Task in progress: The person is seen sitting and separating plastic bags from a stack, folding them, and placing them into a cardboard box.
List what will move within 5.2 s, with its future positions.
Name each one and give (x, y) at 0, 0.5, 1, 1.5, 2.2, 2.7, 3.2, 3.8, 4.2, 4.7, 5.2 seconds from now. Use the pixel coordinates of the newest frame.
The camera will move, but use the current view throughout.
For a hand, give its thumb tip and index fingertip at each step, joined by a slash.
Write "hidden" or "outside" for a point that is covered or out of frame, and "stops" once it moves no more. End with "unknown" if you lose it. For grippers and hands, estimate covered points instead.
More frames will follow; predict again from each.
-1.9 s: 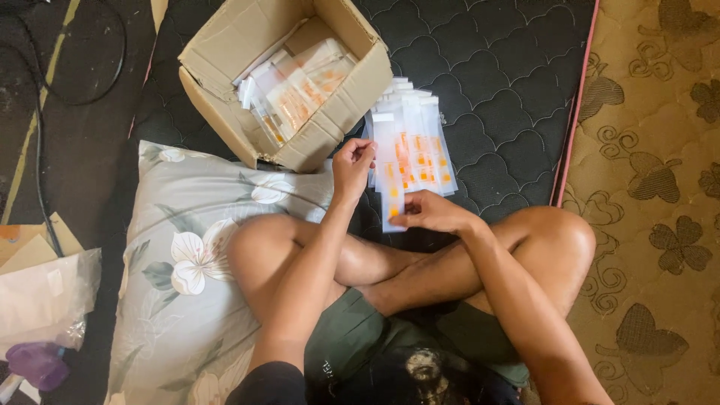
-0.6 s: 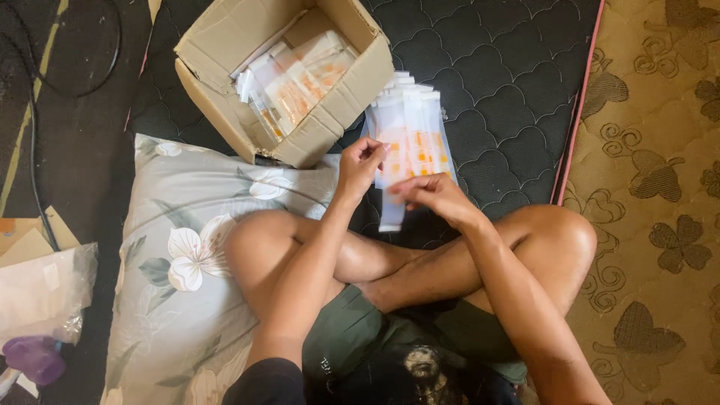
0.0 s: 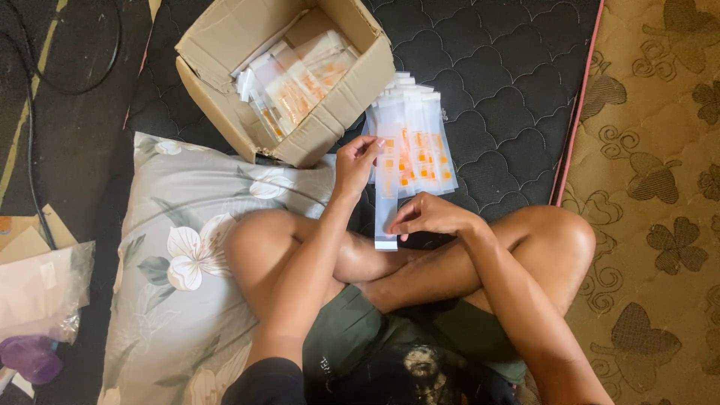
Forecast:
narrow translucent plastic bag with orange print: (387, 187) (389, 189) (389, 182) (437, 146) (440, 153) (418, 144) (418, 143) (415, 145) (413, 145) (445, 168) (405, 171)
left hand: (383, 142)/(384, 144) (383, 144)/(384, 146) (372, 137)/(374, 136) (384, 150)/(376, 149) (380, 148)/(382, 149) (357, 143)/(360, 142) (358, 143)/(361, 142) (354, 144)/(358, 142) (353, 145)/(359, 142) (398, 198)/(403, 194) (397, 159)/(397, 160)
right hand: (392, 234)/(387, 233) (395, 236)/(390, 235) (404, 219)/(400, 224) (466, 144)/(460, 129) (444, 148)/(445, 151) (458, 143)/(457, 145) (458, 144)/(458, 145) (453, 150)/(454, 150) (451, 151)/(454, 151) (461, 144)/(466, 142) (403, 180)/(410, 165)

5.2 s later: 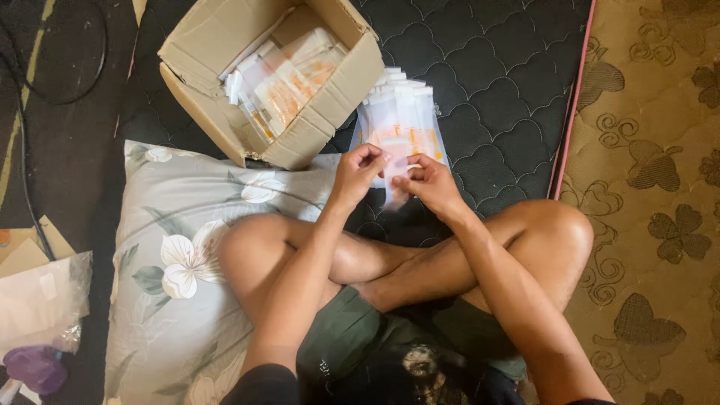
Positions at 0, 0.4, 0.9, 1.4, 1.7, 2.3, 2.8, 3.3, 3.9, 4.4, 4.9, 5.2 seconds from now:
narrow translucent plastic bag with orange print: (396, 171) (384, 186) (383, 185) (384, 188) (385, 189) (382, 184) (386, 134) (425, 153) (401, 135) stops
left hand: (387, 159)/(388, 161) (370, 146)/(371, 145) (369, 144)/(370, 142) (373, 147)/(373, 144) (375, 146)/(373, 144) (367, 142)/(367, 139) (343, 133)/(338, 134) (400, 166)/(394, 164) (359, 145)/(355, 142) (355, 142)/(352, 140) stops
right hand: (395, 181)/(401, 165) (381, 225)/(378, 213) (383, 238)/(381, 227) (384, 241)/(386, 234) (384, 242)/(385, 237) (383, 236)/(382, 227) (433, 151)/(435, 148) (414, 162)/(417, 165) (461, 139)/(463, 138) stops

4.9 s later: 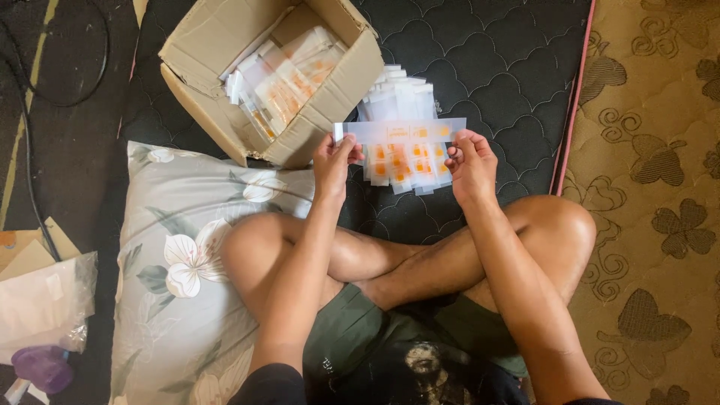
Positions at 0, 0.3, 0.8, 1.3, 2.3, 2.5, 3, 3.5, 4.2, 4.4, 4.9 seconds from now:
narrow translucent plastic bag with orange print: (399, 132) (398, 132) (421, 138) (410, 164) (383, 183) (383, 184) (384, 186) (402, 157) (404, 166) (396, 163) (376, 168)
left hand: (354, 137)/(352, 136) (352, 135)/(351, 136) (374, 160)/(372, 156) (403, 168)/(406, 158) (365, 140)/(367, 141) (366, 140)/(367, 141) (368, 141)/(370, 141) (375, 149)/(374, 150) (389, 149)/(395, 147) (384, 152)/(385, 154) (360, 138)/(363, 140)
right hand: (461, 137)/(461, 134) (459, 135)/(459, 134) (481, 128)/(480, 127) (423, 150)/(423, 141) (385, 228)/(388, 225) (386, 230)/(389, 229) (384, 232)/(389, 230) (402, 172)/(406, 163) (434, 143)/(403, 152) (422, 149)/(395, 160) (394, 173)/(385, 203)

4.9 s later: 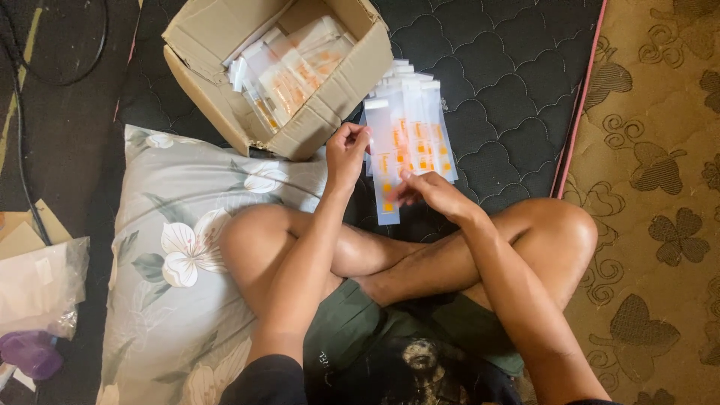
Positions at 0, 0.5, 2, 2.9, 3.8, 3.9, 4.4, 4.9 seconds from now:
narrow translucent plastic bag with orange print: (382, 162) (381, 166) (405, 141) hidden hidden hidden hidden hidden
narrow translucent plastic bag with orange print: hidden hidden hidden hidden (321, 67) (323, 70) (303, 9) (422, 156)
left hand: (367, 131)/(370, 133) (369, 133)/(371, 134) (398, 106)/(388, 95) (308, 95)/(294, 77) (312, 102)/(307, 94) (313, 104)/(308, 96) (322, 83)/(309, 71) (372, 129)/(374, 126)
right hand: (402, 168)/(390, 198) (388, 216)/(387, 228) (414, 179)/(427, 174) (414, 164)/(422, 159) (331, 86)/(347, 62) (334, 81)/(351, 70) (310, 17)/(312, 21) (429, 153)/(434, 159)

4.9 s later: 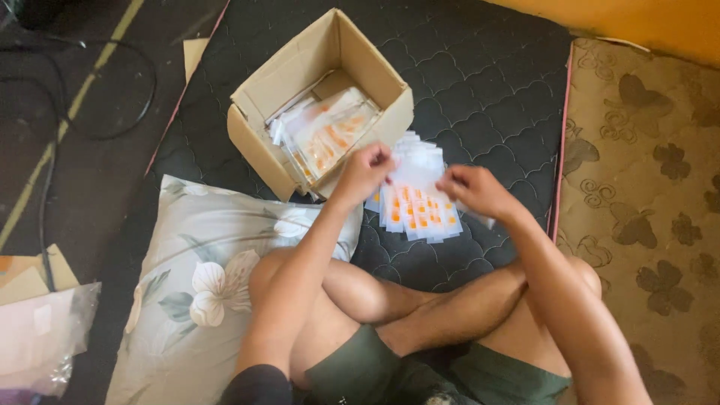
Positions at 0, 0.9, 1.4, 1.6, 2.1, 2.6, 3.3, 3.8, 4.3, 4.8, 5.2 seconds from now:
narrow translucent plastic bag with orange print: (433, 187) (429, 192) (428, 190) (428, 190) (430, 191) (456, 195) (418, 218) (410, 233) (410, 238) (410, 239) (405, 204)
left hand: (393, 164)/(394, 162) (375, 185)/(374, 182) (375, 181)/(375, 179) (378, 182)/(377, 180) (378, 182)/(378, 182) (405, 220)/(405, 218) (411, 204)/(412, 208) (397, 192)/(399, 192) (399, 193)/(401, 193) (398, 195)/(401, 195) (368, 178)/(364, 172)
right hand: (440, 185)/(442, 191) (475, 199)/(476, 195) (477, 194)/(475, 192) (477, 195)/(477, 192) (475, 197)/(475, 193) (490, 180)/(490, 177) (420, 225)/(421, 207) (413, 269)/(407, 261) (416, 274)/(409, 268) (417, 276)/(409, 271) (433, 226)/(428, 225)

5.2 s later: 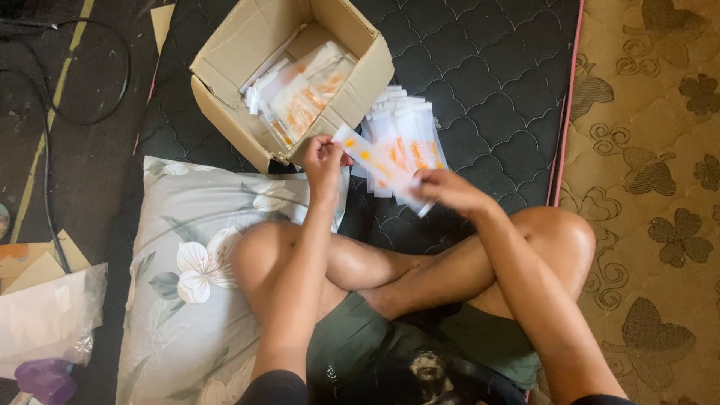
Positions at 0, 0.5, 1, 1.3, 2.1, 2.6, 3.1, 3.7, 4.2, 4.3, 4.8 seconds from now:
narrow translucent plastic bag with orange print: (382, 170) (441, 161) (434, 158) (417, 151) (413, 148) (414, 149) (432, 156) (395, 191) (390, 192) (390, 192) (383, 190)
left hand: (341, 145)/(337, 138) (403, 180)/(395, 177) (375, 169)/(375, 172) (358, 164)/(357, 167) (353, 157)/(354, 152) (353, 158)/(354, 152) (379, 194)/(379, 190) (380, 163)/(383, 163) (376, 152)/(377, 151) (375, 153)/(377, 153) (369, 151)/(371, 153)
right hand: (413, 190)/(409, 189) (411, 173)/(416, 171) (426, 159)/(431, 160) (448, 148)/(450, 150) (452, 145)/(454, 144) (452, 145)/(454, 145) (459, 140)/(458, 139) (398, 190)/(399, 173) (400, 232)/(403, 223) (402, 235)/(405, 225) (392, 240)/(393, 232)

